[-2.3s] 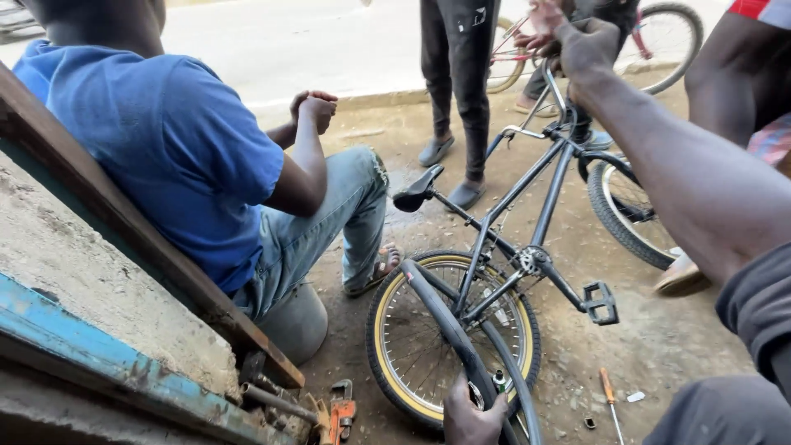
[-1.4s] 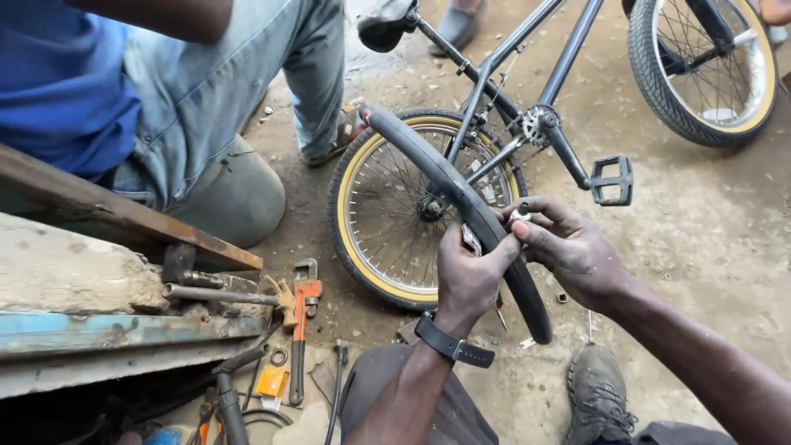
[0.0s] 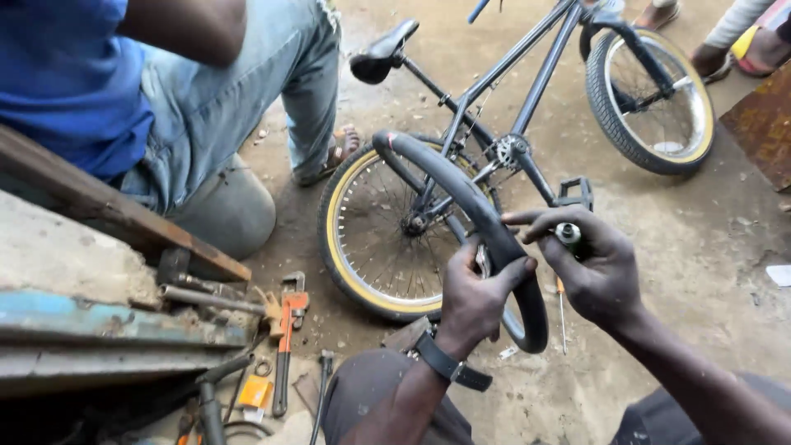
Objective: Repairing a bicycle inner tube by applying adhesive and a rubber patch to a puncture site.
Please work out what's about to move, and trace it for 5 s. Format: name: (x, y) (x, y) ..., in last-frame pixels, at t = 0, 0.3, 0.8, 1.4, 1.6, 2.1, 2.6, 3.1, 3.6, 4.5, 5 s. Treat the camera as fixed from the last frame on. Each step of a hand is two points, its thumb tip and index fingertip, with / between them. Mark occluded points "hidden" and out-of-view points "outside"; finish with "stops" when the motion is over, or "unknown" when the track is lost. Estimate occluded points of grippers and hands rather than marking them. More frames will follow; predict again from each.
black rubber inner tube: (480, 210) (482, 213) (434, 226) (447, 224) (467, 215) (464, 201) (468, 223) (463, 220) (485, 222) (482, 231) (479, 233)
small green glue tube: (569, 235) (588, 240) (451, 360) (463, 364) stops
sheet of orange-edged black patches: (482, 260) (484, 259) (427, 247) (438, 249) (461, 243) (502, 248) (563, 210) (528, 237) (541, 231) (551, 263) (552, 254)
left hand: (536, 258)/(518, 246) (535, 256)/(518, 232) (464, 241)/(451, 221) (474, 239)/(466, 233) (495, 227)/(481, 209) (498, 216)/(491, 207) (518, 228)/(503, 216) (528, 220)/(506, 205) (557, 243)/(530, 224) (537, 250)/(528, 228) (536, 244)/(513, 215)
right hand: (534, 232)/(524, 230) (553, 227)/(542, 230) (444, 369)/(440, 370) (482, 361)/(481, 368) (533, 275)/(535, 267) (536, 268)/(527, 255) (590, 217)/(591, 208) (537, 252)/(545, 243) (541, 236)/(546, 205) (564, 234)/(561, 207) (568, 220)/(569, 199)

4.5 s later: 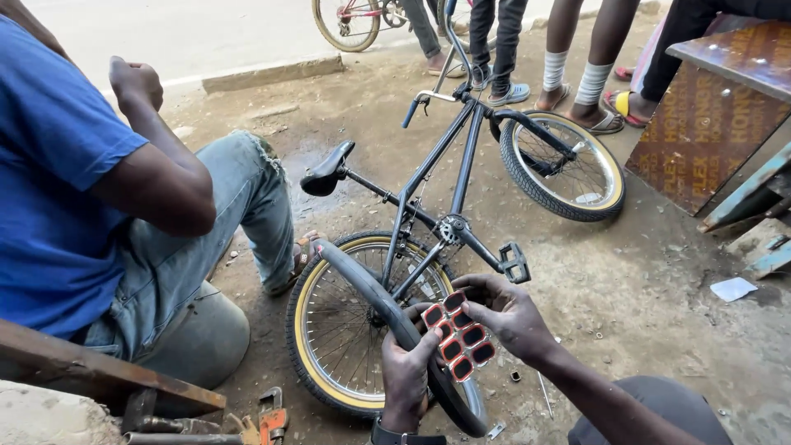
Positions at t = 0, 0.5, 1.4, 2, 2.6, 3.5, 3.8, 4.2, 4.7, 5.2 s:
sheet of orange-edged black patches: (457, 335) (464, 325) (460, 329) (473, 353) (473, 353) (469, 354) (468, 357) (469, 359) (467, 359) (461, 364)
left hand: (442, 326)/(434, 308) (444, 320)/(427, 298) (443, 318)/(435, 316) (453, 342)/(448, 334) (448, 330)/(444, 325) (450, 328)/(446, 324) (451, 332)/(447, 325) (451, 332)/(449, 324) (450, 333)/(448, 329) (445, 334)/(445, 331)
right hand: (461, 308)/(455, 286) (471, 293)/(469, 275) (463, 307)/(464, 279) (458, 336)/(457, 331) (458, 339)/(455, 329) (455, 339)/(455, 328) (454, 341)/(452, 326) (454, 338)/(451, 325) (456, 338)/(456, 331) (441, 338)/(445, 337)

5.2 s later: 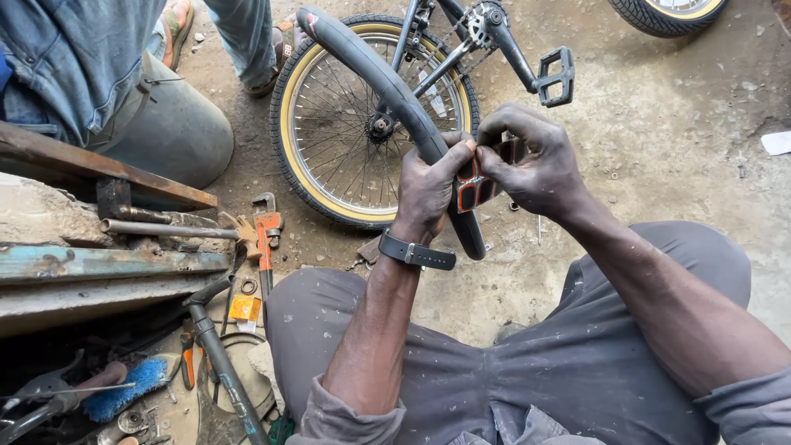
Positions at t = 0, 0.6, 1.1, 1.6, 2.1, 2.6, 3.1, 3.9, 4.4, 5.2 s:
black rubber inner tube: (414, 120) (412, 115) (413, 119) (412, 115) (412, 117) (409, 116) (418, 119) (408, 119) (382, 149) (429, 132)
sheet of orange-edged black patches: (486, 179) (484, 179) (485, 176) (494, 161) (494, 160) (496, 159) (512, 142) (496, 146) (469, 186) (507, 193)
left hand: (472, 142)/(471, 139) (472, 135)/(469, 131) (476, 140)/(474, 138) (476, 139)/(469, 136) (476, 137)/(469, 134) (476, 130)/(469, 129) (493, 145)/(485, 145) (475, 143)/(467, 141) (454, 185)/(449, 178) (495, 189)/(488, 180)
right hand: (469, 145)/(475, 144) (483, 153)/(484, 139) (476, 152)/(481, 145) (490, 148)/(493, 137) (485, 158)/(488, 147) (489, 164)/(490, 150) (496, 133)/(499, 129) unknown

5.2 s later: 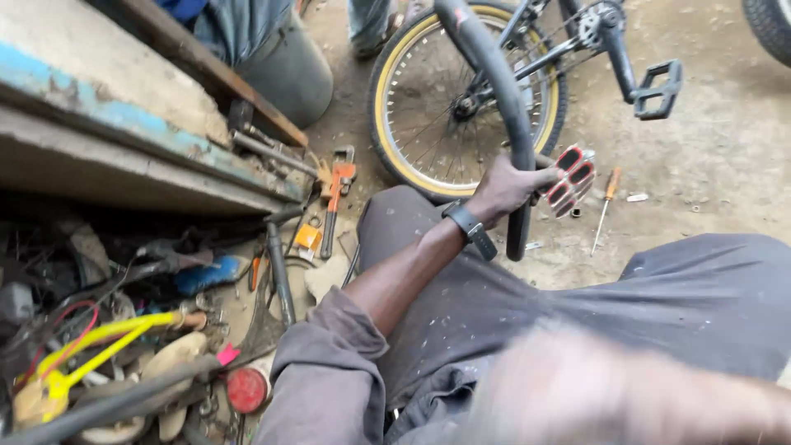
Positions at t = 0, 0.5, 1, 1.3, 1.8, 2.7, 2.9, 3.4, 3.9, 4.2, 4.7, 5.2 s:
black rubber inner tube: (512, 111) (505, 103) (533, 112) (515, 120) (515, 126) (499, 109) (490, 109) (488, 122) (510, 127) (500, 113) (433, 133) (433, 142)
sheet of orange-edged black patches: (567, 180) (569, 170) (601, 182) (589, 184) (580, 190) (557, 191) (565, 192) (565, 192) (566, 197) (577, 180) (547, 129) (204, 269)
single orange-edged rubber patch: hidden hidden hidden hidden hidden hidden hidden (579, 142) (597, 128) (655, 151) (631, 131) (604, 109)
left hand: (557, 174)/(554, 166) (557, 164)/(549, 158) (591, 175)/(585, 160) (576, 167)/(572, 159) (575, 159)/(570, 156) (560, 155)/(554, 151) (558, 158)/(552, 148) (562, 162)/(556, 144) (573, 180)/(569, 152) (573, 171)/(573, 152) (491, 155)/(493, 145) (481, 165)/(480, 160)
right hand: (553, 250)/(552, 218) (659, 137)/(679, 75) (579, 169)/(583, 137) (581, 164)/(584, 146) (579, 162)/(589, 149) (567, 149)/(570, 155) (568, 143)/(575, 131) (567, 152)/(576, 121) (579, 137)/(596, 112) (621, 158)/(633, 155) (540, 122)/(526, 125) (232, 222)/(229, 205)

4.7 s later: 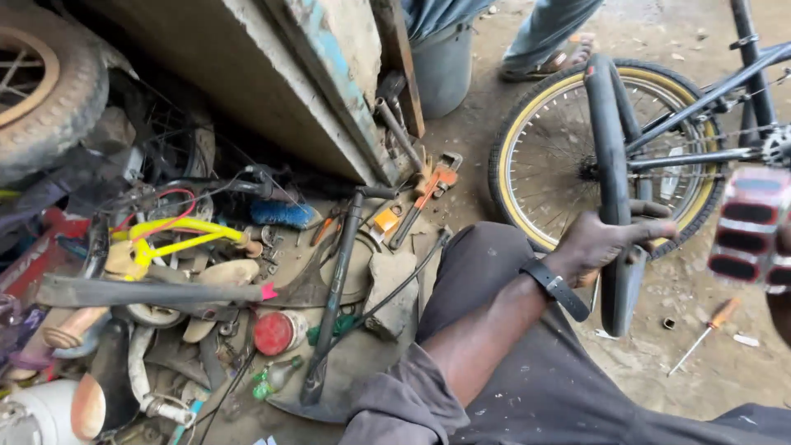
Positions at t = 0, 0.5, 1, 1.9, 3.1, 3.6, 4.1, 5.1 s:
black rubber inner tube: (613, 179) (588, 186) (707, 161) (773, 169) outside outside outside outside
sheet of orange-edged black patches: (749, 229) (342, 208) (392, 217) hidden hidden hidden hidden hidden
left hand: (677, 229)/(673, 219) (634, 230)/(632, 225) (762, 205)/(755, 200) outside outside outside outside outside
right hand: (744, 218)/(715, 214) (388, 177)/(388, 160) outside outside outside outside outside outside

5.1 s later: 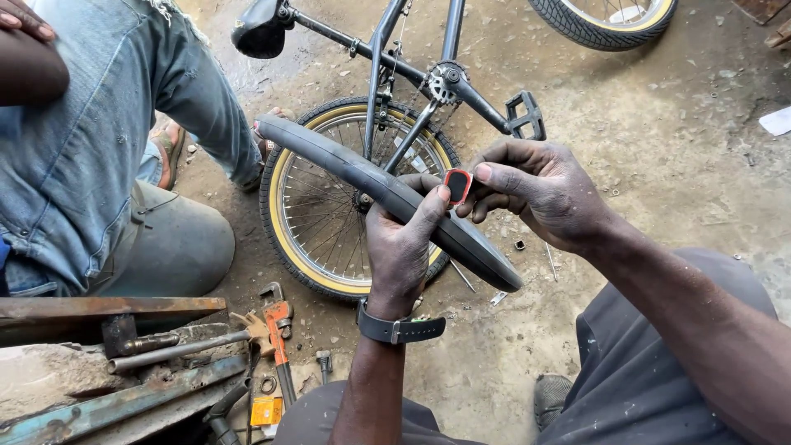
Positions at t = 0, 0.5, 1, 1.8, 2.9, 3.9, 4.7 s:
black rubber inner tube: (393, 194) (386, 203) (386, 198) (379, 199) (383, 199) (366, 212) (377, 209)
single orange-edged rubber patch: (457, 187) (449, 190) (448, 193) (439, 192) (438, 186) (409, 190) (428, 193)
left hand: (450, 189)/(441, 183) (441, 191)/(423, 177) (446, 186)/(441, 186) (435, 191)/(434, 188) (429, 187)/(431, 187) (397, 191)/(400, 187) (419, 192)/(428, 193)
right hand: (479, 172)/(468, 172) (464, 183)/(458, 182) (450, 186)/(452, 184) (447, 185)/(442, 189) (452, 176)/(447, 177) (457, 187)/(464, 191) (445, 195)/(444, 191)

